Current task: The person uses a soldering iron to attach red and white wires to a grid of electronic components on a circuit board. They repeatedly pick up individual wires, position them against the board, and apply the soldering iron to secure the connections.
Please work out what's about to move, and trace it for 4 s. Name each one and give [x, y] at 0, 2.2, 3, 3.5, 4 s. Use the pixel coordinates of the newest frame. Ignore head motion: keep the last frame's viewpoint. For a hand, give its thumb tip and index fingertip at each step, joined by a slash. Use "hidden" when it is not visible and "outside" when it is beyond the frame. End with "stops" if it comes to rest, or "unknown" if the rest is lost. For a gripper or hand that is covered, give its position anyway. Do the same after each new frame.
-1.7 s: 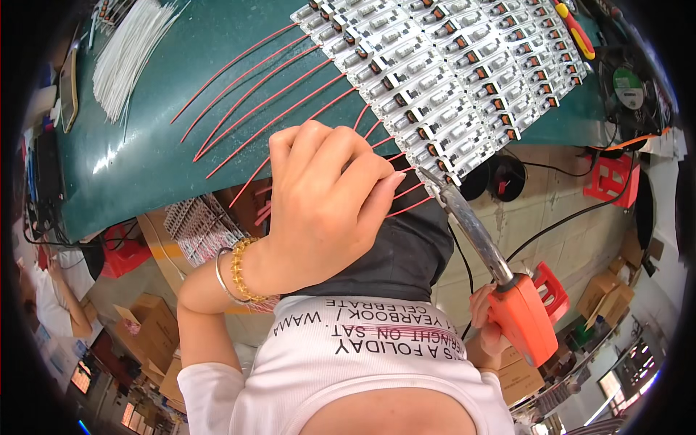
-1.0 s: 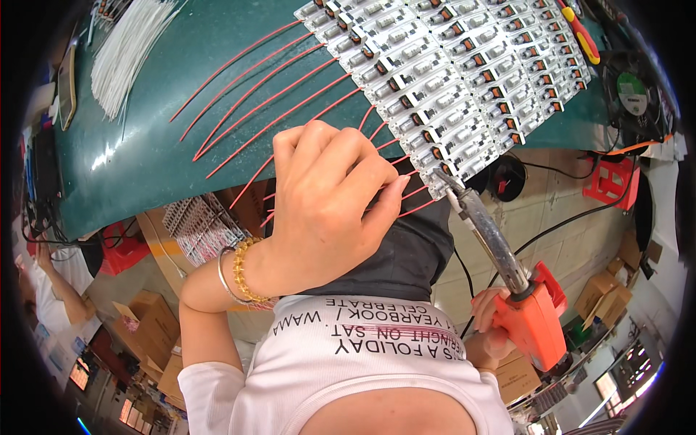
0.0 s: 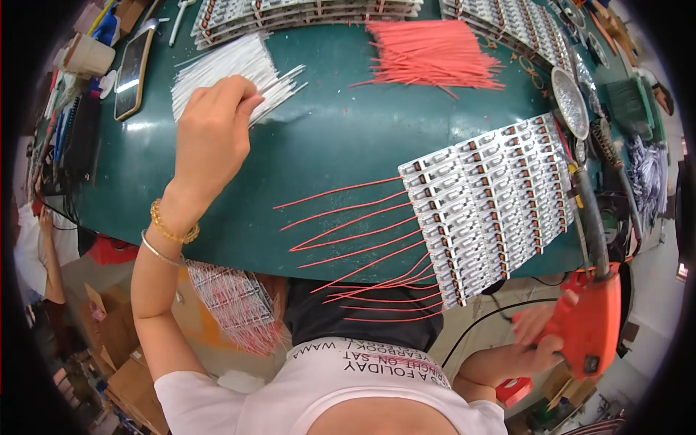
orange soldering gun: [596, 291] [487, 298] [501, 310] [487, 315] [497, 313]
small bunch of white wires: [261, 91] [357, 200] [360, 207] stops
left hand: [256, 99]/[247, 102] [354, 203]/[346, 206] [356, 209]/[350, 210] stops
right hand: [557, 347]/[569, 285] [447, 342]/[453, 325] [472, 352]/[471, 315] [441, 350]/[444, 347] [461, 361]/[474, 306]

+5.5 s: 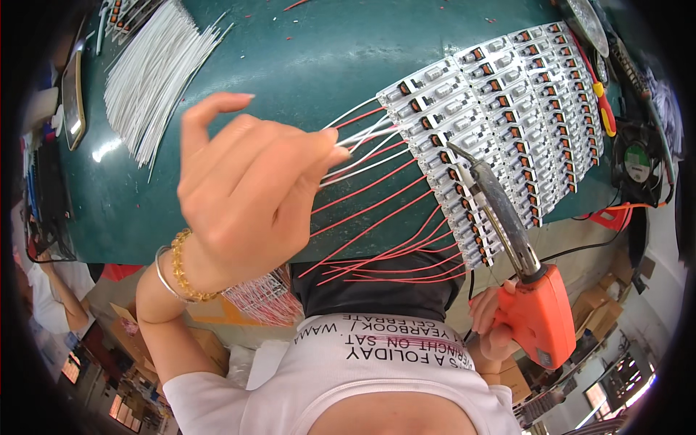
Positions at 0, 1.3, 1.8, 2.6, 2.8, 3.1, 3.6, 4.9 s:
orange soldering gun: [531, 283] [512, 292] [511, 298] [536, 288] [539, 272] [536, 275] [530, 303] [525, 312]
small bunch of white wires: [339, 144] [374, 180] [393, 193] [328, 150] stops
small bunch of white wires: hidden hidden hidden hidden hidden [186, 71] [389, 209] [401, 221]
left hand: [328, 152]/[334, 156] [360, 183]/[358, 186] [372, 198]/[377, 196] [345, 159]/[340, 147] [195, 73]/[184, 68] [179, 70]/[171, 77] [384, 207]/[373, 218] [392, 220]/[386, 226]
right hand: [501, 345]/[503, 271] [466, 324]/[473, 325] [467, 334]/[476, 329] [505, 345]/[497, 286] [512, 335]/[499, 287] [505, 332]/[514, 268] [501, 364]/[512, 293] [470, 342]/[479, 332]

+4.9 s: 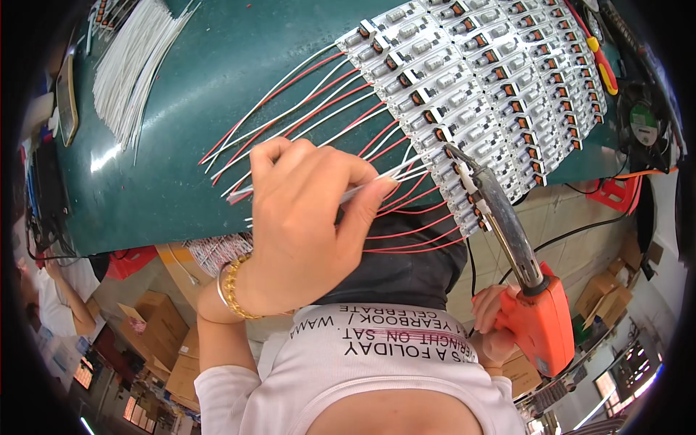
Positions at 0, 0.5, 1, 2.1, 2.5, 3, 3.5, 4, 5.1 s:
orange soldering gun: [534, 291] [511, 291] [531, 289] [515, 293] [514, 298] [531, 299] [508, 299] [519, 306] [513, 303]
small bunch of white wires: [381, 179] [389, 176] [387, 175] [399, 184] [403, 186] [404, 211] [410, 206] hidden [414, 219]
left hand: [371, 180]/[364, 185] [382, 178]/[374, 184] [380, 178]/[373, 186] [387, 188]/[381, 192] [385, 190]/[381, 193] [384, 204]/[378, 206] [397, 209]/[391, 220] unknown
right hand: [474, 326]/[483, 315] [477, 342]/[482, 313] [484, 351]/[500, 289] [480, 340]/[479, 325] [466, 342]/[478, 340] [489, 354]/[500, 295] [478, 348]/[477, 333] [476, 354]/[492, 298] [477, 343]/[473, 317]

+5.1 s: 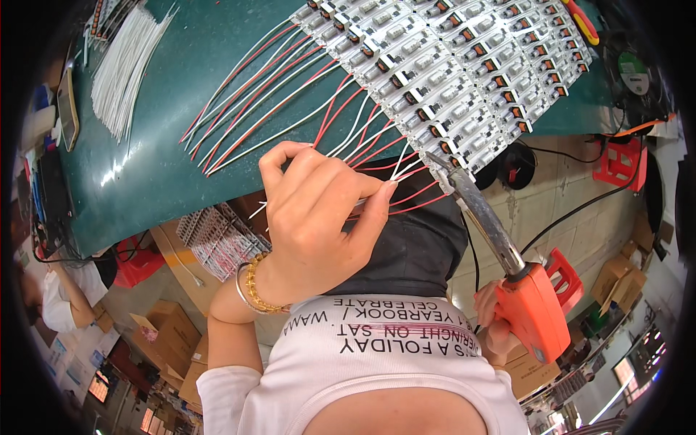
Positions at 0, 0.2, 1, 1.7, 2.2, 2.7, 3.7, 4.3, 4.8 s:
orange soldering gun: [520, 281] [515, 277] [534, 282] [514, 288] [524, 289] [519, 289] [517, 294] [577, 269] [647, 171]
small bunch of white wires: [389, 181] [389, 180] [393, 191] [405, 182] [405, 180] [403, 179] [410, 196] [351, 193] [351, 193]
left hand: [376, 185]/[373, 193] [376, 184]/[373, 192] [389, 198]/[387, 190] [394, 185]/[393, 192] [399, 185]/[393, 193] [398, 182]/[392, 190] [400, 197]/[400, 199] [398, 204]/[395, 199] [154, 62]/[148, 58]
right hand: [483, 327]/[478, 300] [484, 326]/[476, 297] [501, 338]/[511, 268] [473, 333]/[483, 315] [481, 330]/[490, 294] [472, 336]/[488, 292] [478, 336]/[484, 316] [536, 327]/[555, 247] [615, 238]/[629, 176]

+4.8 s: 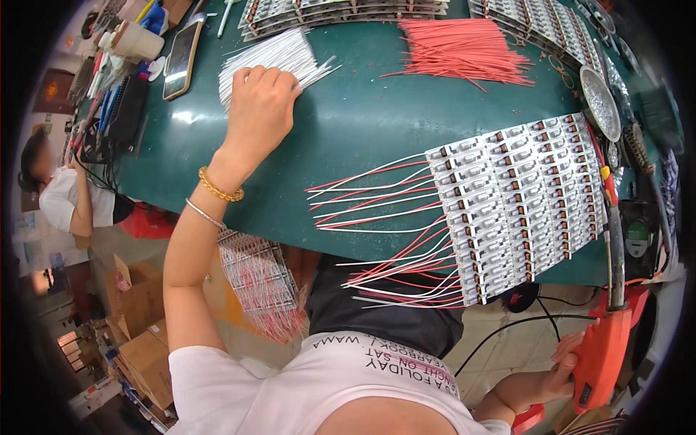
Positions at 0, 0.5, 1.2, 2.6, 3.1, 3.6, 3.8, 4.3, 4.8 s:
orange soldering gun: [613, 318] [584, 261] [556, 248] [553, 273] [564, 269] [568, 292] [552, 292] [552, 289] [559, 289]
small bunch of white wires: [302, 80] [402, 111] [434, 151] [454, 162] [455, 163] [461, 163] [467, 167] [474, 164] [477, 166]
left hand: [297, 92]/[294, 84] [389, 116]/[382, 114] [430, 154]/[422, 153] [442, 168]/[439, 162] [443, 167]/[440, 161] [460, 168]/[452, 167] [462, 172]/[454, 171] [464, 164]/[463, 167] [464, 166]/[463, 169]
right hand: [571, 360]/[600, 320] [565, 314]/[573, 269] [538, 308]/[544, 272] [528, 326]/[540, 298] [549, 328]/[549, 283] [547, 346]/[540, 308] [537, 342]/[541, 306] [530, 351]/[538, 309] [538, 344]/[546, 304]

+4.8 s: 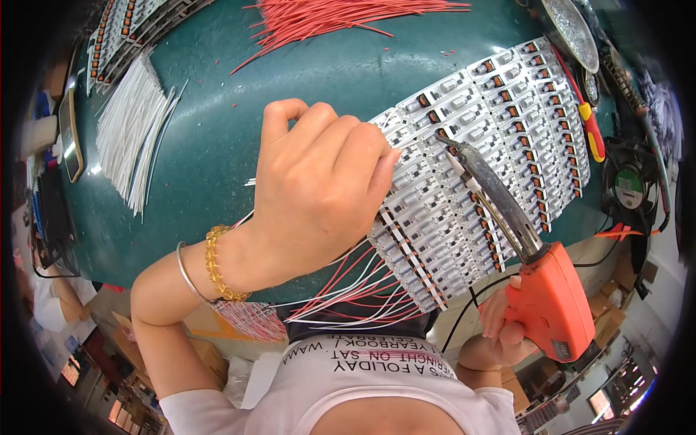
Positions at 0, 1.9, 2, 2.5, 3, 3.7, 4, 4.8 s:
orange soldering gun: [537, 262] [526, 279] [530, 277] [519, 286] [519, 292] [517, 298] [511, 297] [519, 298]
small bunch of white wires: [394, 149] [391, 180] [390, 180] [404, 191] [402, 189] [421, 202] stops
left hand: [377, 152]/[371, 163] [376, 178]/[367, 189] [376, 178]/[367, 189] [383, 189]/[384, 199] [384, 190]/[382, 199] [401, 203]/[400, 205] stops
right hand: [515, 336]/[524, 276] [502, 347]/[510, 278] [508, 347]/[511, 277] [493, 344]/[484, 319] [484, 348]/[478, 320] [495, 351]/[478, 333] [477, 347]/[475, 329] [489, 358]/[477, 340]

